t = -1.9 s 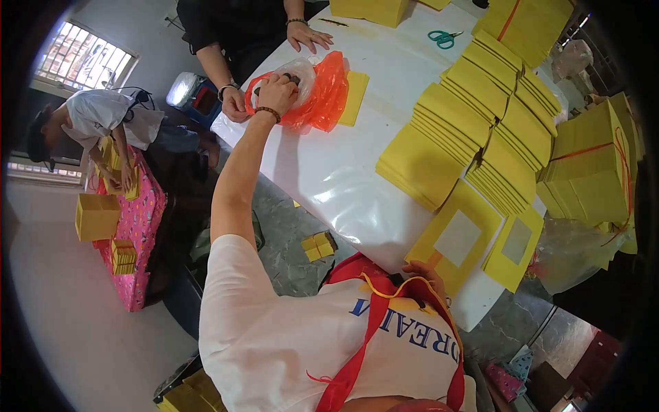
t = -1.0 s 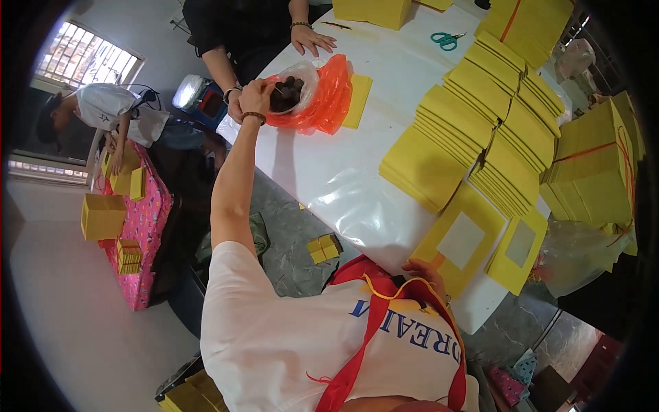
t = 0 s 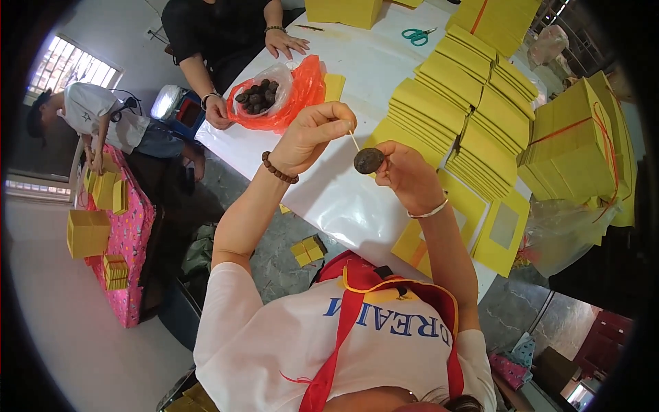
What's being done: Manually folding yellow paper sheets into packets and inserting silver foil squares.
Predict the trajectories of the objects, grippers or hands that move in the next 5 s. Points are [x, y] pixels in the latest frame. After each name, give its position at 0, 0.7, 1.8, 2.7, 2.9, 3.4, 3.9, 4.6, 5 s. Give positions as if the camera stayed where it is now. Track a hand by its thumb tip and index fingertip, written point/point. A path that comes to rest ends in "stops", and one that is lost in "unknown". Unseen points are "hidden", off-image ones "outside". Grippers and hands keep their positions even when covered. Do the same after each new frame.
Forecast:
dark round fruit: [369, 161] [370, 182] hidden hidden hidden hidden hidden hidden hidden
wooden toothpick: [354, 141] [352, 162] [228, 117] [218, 108] hidden hidden hidden hidden hidden
left hand: [344, 126]/[348, 126] [341, 149]/[349, 149] [238, 116]/[238, 118] [237, 109]/[238, 103] [345, 165]/[349, 159] [416, 304]/[434, 303] [392, 228]/[398, 216] [402, 232]/[403, 212] [400, 233]/[403, 215]
right hand: [392, 153]/[373, 155] [383, 184]/[370, 181] [393, 333]/[374, 314] [429, 227]/[430, 236] [457, 237]/[454, 247] [433, 286]/[421, 279] [484, 281]/[475, 269] [460, 269]/[462, 259] [457, 270]/[463, 259]

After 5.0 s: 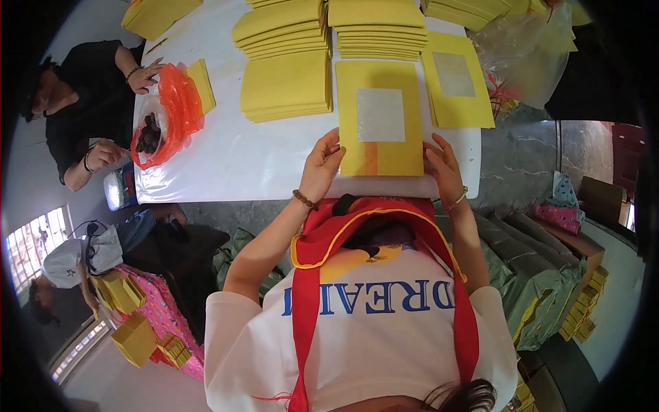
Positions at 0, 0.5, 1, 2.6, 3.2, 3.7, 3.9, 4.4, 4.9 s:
left hand: [341, 151]/[335, 131] [353, 176]/[362, 159] [353, 161]/[351, 157] [358, 165]/[360, 158] [366, 174]/[375, 164] [360, 176]/[377, 153] [359, 167]/[375, 152] [355, 178]/[376, 156] [354, 159]/[355, 151]
right hand: [430, 150]/[432, 135] [421, 157]/[417, 149] [424, 160]/[424, 139] [416, 164]/[418, 131] [438, 152]/[438, 130] [433, 159]/[435, 130] [431, 162]/[433, 132] [427, 162]/[428, 136] [427, 162]/[428, 138]

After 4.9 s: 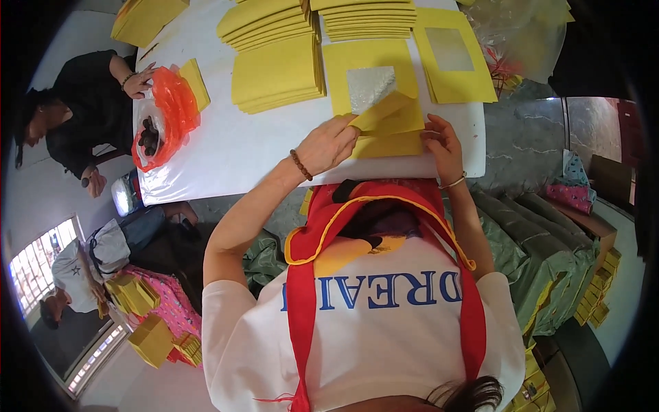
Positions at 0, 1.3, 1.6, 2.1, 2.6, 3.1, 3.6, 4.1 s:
left hand: [351, 142]/[352, 135] [357, 162]/[375, 134] [355, 148]/[368, 133] [355, 150]/[371, 136] [359, 160]/[370, 140] [354, 144]/[354, 139] [349, 139]/[364, 131] [357, 152]/[376, 133]

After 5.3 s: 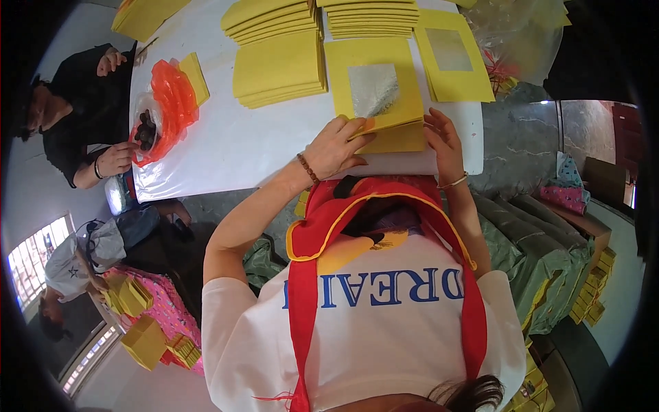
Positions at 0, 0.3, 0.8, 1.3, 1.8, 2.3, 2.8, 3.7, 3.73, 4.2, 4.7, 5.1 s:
left hand: [358, 159]/[373, 136] [356, 159]/[372, 136] [356, 155]/[364, 135] [352, 141]/[356, 136] [346, 140]/[349, 137] [349, 138]/[360, 132] [351, 127]/[351, 123] [351, 124]/[350, 126] [351, 123]/[350, 125] [356, 131]/[367, 121] [359, 159]/[369, 133] [358, 150]/[364, 133]

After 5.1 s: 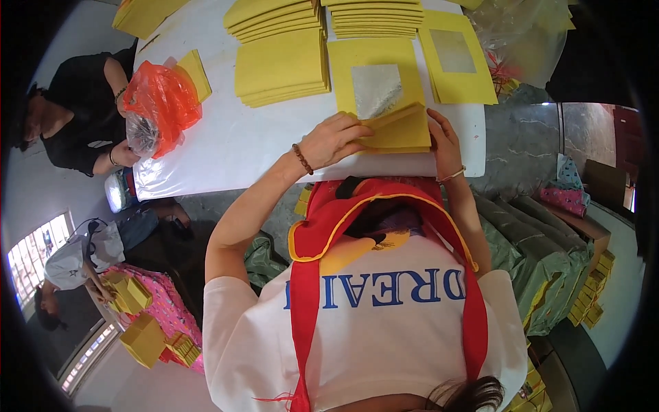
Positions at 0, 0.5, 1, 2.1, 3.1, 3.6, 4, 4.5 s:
bunch of yellow paper sheets with silver foil: [377, 89] [375, 88] [378, 90] [381, 108] stops
left hand: [361, 150]/[367, 134] [356, 144]/[366, 132] [341, 132]/[360, 120] [348, 115]/[344, 114] [345, 121]/[326, 99] [372, 122]/[378, 97] [391, 132]/[392, 101] [373, 124]/[378, 101]
right hand: [429, 122]/[427, 109] [416, 121]/[418, 90] [411, 120]/[419, 94] [411, 121]/[422, 97] [406, 114]/[421, 100] [407, 114]/[421, 99] [406, 115]/[422, 97] [370, 122]/[377, 89]

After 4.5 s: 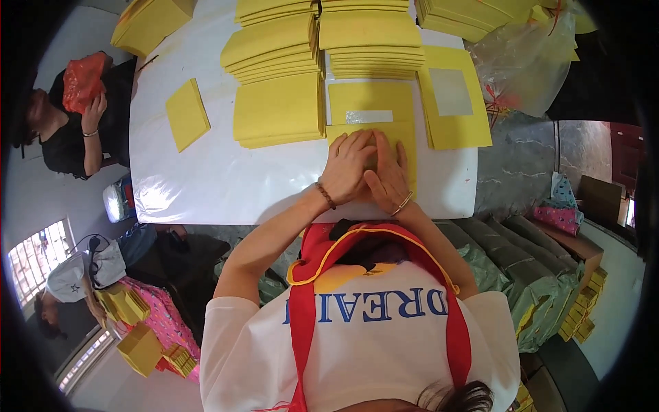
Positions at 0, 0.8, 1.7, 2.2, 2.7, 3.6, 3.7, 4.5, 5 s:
bunch of yellow paper sheets with silver foil: [372, 152] [371, 152] [289, 105] [282, 104] [275, 103] stops
yellow paper sheet with silver foil: [370, 116] [370, 116] [370, 116] [370, 116] [370, 116] [370, 116] [370, 116] [375, 140] [374, 141]
left hand: [367, 167]/[374, 145] [369, 179]/[373, 158] [274, 129]/[289, 99] [274, 126]/[286, 104] [262, 133]/[270, 99] [353, 199]/[361, 182] [353, 198]/[360, 182] [351, 193]/[355, 187] [351, 186]/[351, 182]
right hand: [364, 171]/[373, 135] [379, 159]/[393, 127] [433, 162]/[433, 150] [425, 162]/[425, 150] [439, 158]/[431, 163] [421, 174]/[422, 160] [421, 174]/[421, 161] [430, 166]/[419, 159] [406, 193]/[414, 163]

